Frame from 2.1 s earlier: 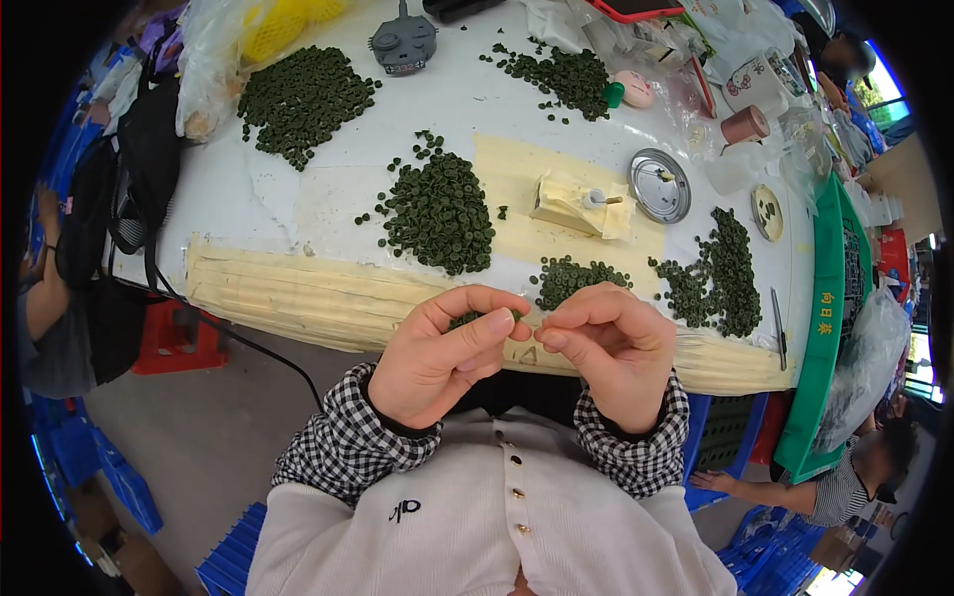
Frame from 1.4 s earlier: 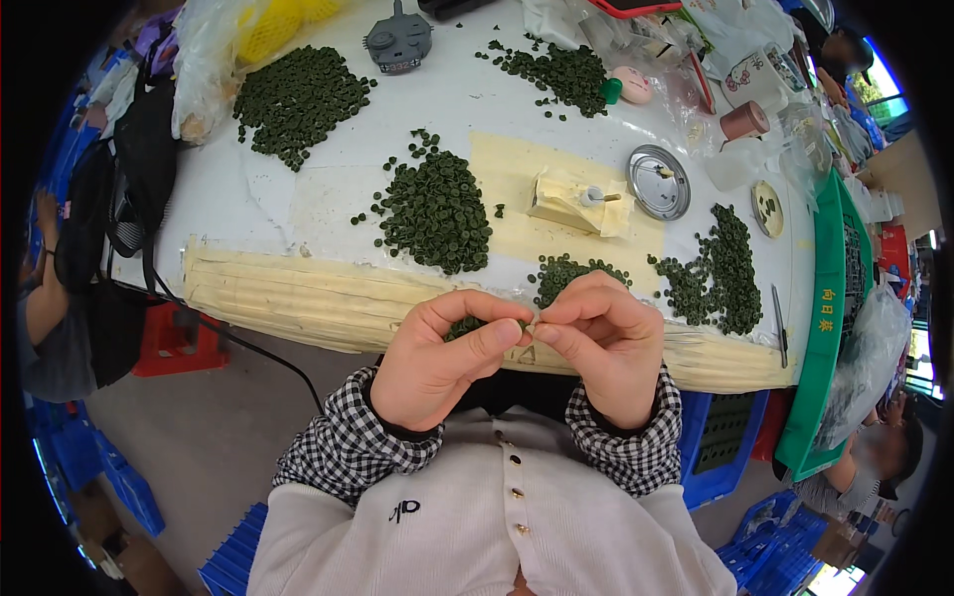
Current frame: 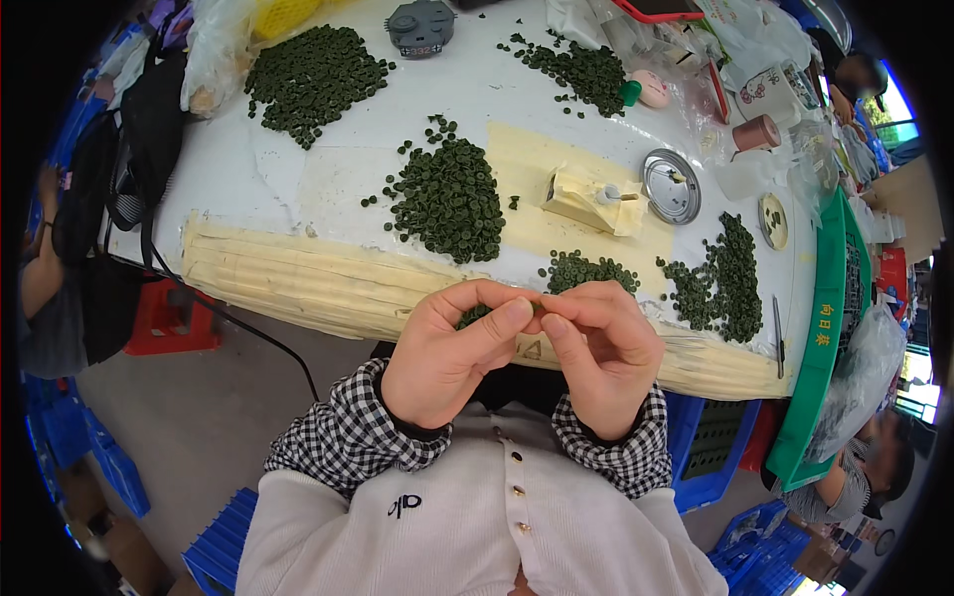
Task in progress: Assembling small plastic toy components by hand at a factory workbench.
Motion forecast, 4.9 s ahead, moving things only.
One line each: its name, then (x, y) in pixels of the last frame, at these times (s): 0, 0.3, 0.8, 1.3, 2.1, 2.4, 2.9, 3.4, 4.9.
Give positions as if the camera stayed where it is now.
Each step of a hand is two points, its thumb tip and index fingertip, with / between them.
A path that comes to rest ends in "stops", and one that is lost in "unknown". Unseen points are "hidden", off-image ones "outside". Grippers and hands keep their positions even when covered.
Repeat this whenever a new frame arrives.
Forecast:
handful of small green plastic wheels: (473, 314) (472, 314) (469, 316) (467, 313) (477, 332) (476, 335) (472, 327) (422, 296) (476, 311)
small green plastic wheel: (537, 307) (534, 306) (539, 306) (534, 305) (544, 334) (546, 333) (539, 322) hidden hidden
left hand: (513, 306)/(532, 305) (512, 303)/(531, 302) (520, 310)/(533, 307) (515, 304)/(527, 306) (529, 339)/(539, 340) (529, 339)/(534, 334) (520, 325)/(529, 320) (434, 244)/(466, 229) (506, 309)/(534, 291)
right hand: (546, 325)/(550, 300) (547, 324)/(548, 296) (566, 330)/(547, 303) (551, 338)/(544, 306) (549, 342)/(565, 326) (557, 340)/(559, 324) (563, 328)/(564, 309) (582, 310)/(588, 299) (566, 330)/(567, 308)

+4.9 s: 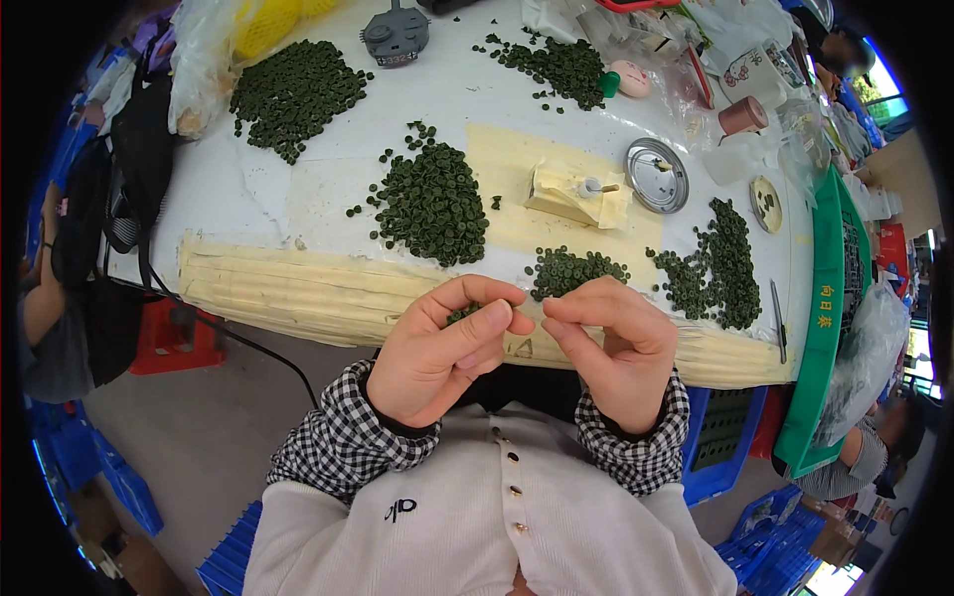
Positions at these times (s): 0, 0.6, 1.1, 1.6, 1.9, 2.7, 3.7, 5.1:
handful of small green plastic wheels: (462, 313) (465, 322) (462, 324) (472, 332) (461, 340) (465, 342) (462, 332) (412, 306)
small green plastic wheel: (511, 307) (523, 321) (526, 320) (533, 341) (533, 341) (531, 341) (530, 331) hidden
left hand: (492, 309)/(520, 290) (507, 337)/(513, 309) (515, 336)/(513, 314) (518, 352)/(523, 331) (515, 347)/(524, 340) (514, 343)/(521, 340) (510, 336)/(516, 336) (417, 254)/(445, 241)
right hand: (555, 327)/(553, 304) (550, 327)/(550, 308) (544, 325)/(544, 309) (543, 351)/(548, 335) (541, 350)/(554, 332) (541, 350)/(545, 331) (539, 338)/(545, 327) (562, 294)/(570, 285)

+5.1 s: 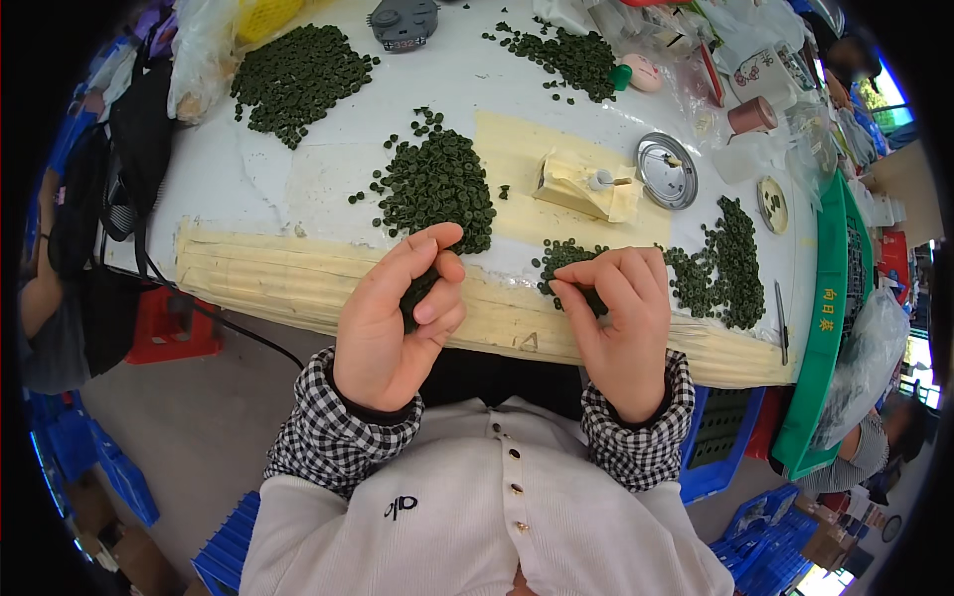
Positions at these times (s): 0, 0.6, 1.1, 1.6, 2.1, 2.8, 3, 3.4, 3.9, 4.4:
handful of small green plastic wheels: (416, 297) (465, 336) (462, 343) (453, 309) (460, 315) (460, 316) (459, 319) (456, 320) (473, 332) (476, 333)
small green plastic wheel: hidden hidden hidden (511, 300) (515, 307) (522, 312) (526, 315) (525, 315) (535, 350) (537, 344)
left hand: (422, 243)/(451, 230) (476, 284)/(516, 274) (482, 281)/(528, 279) (496, 301)/(525, 282) (503, 316)/(524, 285) (509, 328)/(519, 300) (516, 331)/(520, 303) (514, 328)/(519, 306) (524, 353)/(538, 329) (521, 339)/(539, 340)
right hand: (569, 287)/(578, 278) (571, 279)/(576, 271) (574, 290)/(573, 271) (574, 305)/(573, 285) (556, 321)/(559, 300) (554, 320)/(555, 306) (551, 318)/(558, 306) (547, 323)/(554, 311) (551, 352)/(552, 340) (534, 357)/(547, 327)

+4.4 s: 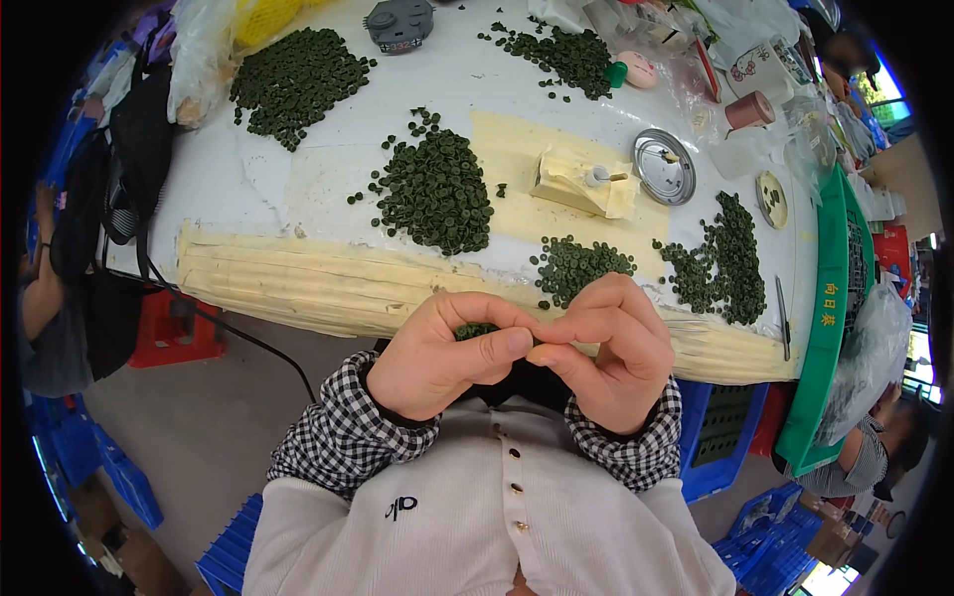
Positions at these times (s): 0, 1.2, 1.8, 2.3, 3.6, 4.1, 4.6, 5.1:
handful of small green plastic wheels: (474, 331) (474, 332) (460, 328) (464, 331) (460, 336) (461, 320) (437, 299) (419, 296)
small green plastic wheel: (535, 341) (537, 349) (538, 339) (536, 349) (533, 328) (530, 312) hidden hidden
left hand: (519, 336)/(537, 337) (518, 350)/(531, 337) (523, 347)/(526, 330) (522, 360)/(525, 343) (517, 344)/(522, 330) (512, 318)/(521, 316) (449, 247)/(476, 254) (426, 241)/(460, 226)
right hand: (532, 354)/(545, 324) (541, 349)/(549, 334) (539, 340)/(551, 328) (545, 352)/(556, 341) (550, 331)/(548, 321) (550, 319)/(552, 311) (576, 300)/(580, 284) (559, 294)/(565, 282)

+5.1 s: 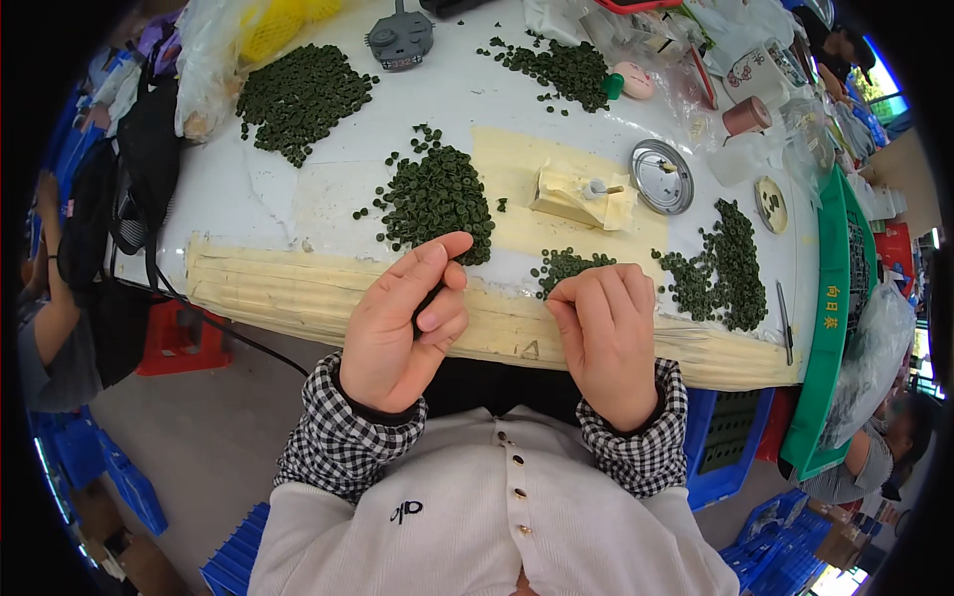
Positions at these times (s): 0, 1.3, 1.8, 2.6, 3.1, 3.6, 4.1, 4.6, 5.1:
handful of small green plastic wheels: (423, 308) (476, 328) (478, 308) (469, 317) (461, 318) (472, 326) (462, 325) (468, 332) (440, 303)
small green plastic wheel: hidden hidden (526, 303) (529, 310) (527, 309) (537, 329) (528, 315) (533, 319) hidden
left hand: (431, 255)/(463, 241) (494, 282)/(523, 275) (506, 303)/(529, 288) (508, 314)/(525, 295) (510, 316)/(524, 296) (520, 331)/(530, 326) (511, 319)/(529, 314) (518, 324)/(533, 316) (445, 255)/(470, 262)
right hand: (561, 305)/(566, 294) (588, 298)/(593, 284) (567, 317)/(571, 301) (552, 315)/(560, 302) (546, 325)/(553, 311) (552, 342)/(558, 323) (546, 337)/(550, 312) (549, 327)/(552, 309) (588, 297)/(597, 288)

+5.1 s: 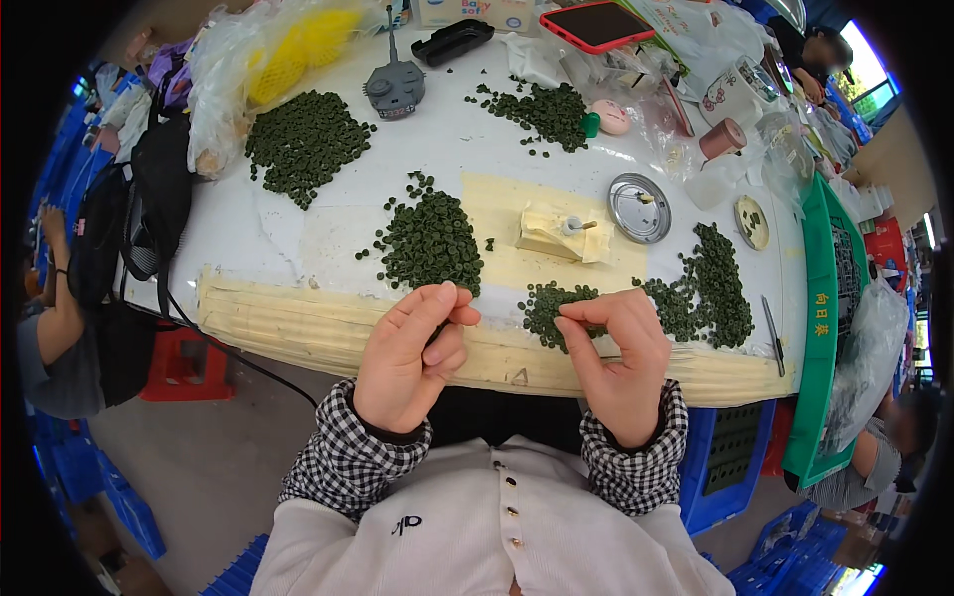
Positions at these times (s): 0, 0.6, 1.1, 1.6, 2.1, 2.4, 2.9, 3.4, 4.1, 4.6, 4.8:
handful of small green plastic wheels: (435, 334) (437, 349) (460, 365) (458, 360) (468, 364) (467, 358) (466, 347) (458, 346) (458, 347) (458, 344) (465, 351)
small green plastic wheel: hidden hidden hidden (486, 322) (499, 324) (502, 330) (519, 331) (518, 334) (514, 334) (515, 340) (521, 358)
left hand: (438, 291)/(461, 296) (442, 304)/(473, 292) (474, 315)/(510, 315) (471, 318)/(504, 307) (482, 323)/(513, 312) (493, 331)/(518, 317) (504, 340)/(516, 320) (493, 333)/(510, 325) (491, 330)/(504, 334) (493, 332)/(506, 337) (503, 348)/(513, 354)
right hand: (570, 324)/(577, 315) (528, 307)/(538, 301) (546, 324)/(548, 307) (550, 332)/(548, 318) (535, 345)/(537, 329) (525, 338)/(528, 325) (534, 337)/(544, 326) (529, 341)/(531, 326) (525, 345)/(517, 326) (521, 355)/(518, 330) (525, 365)/(526, 346)

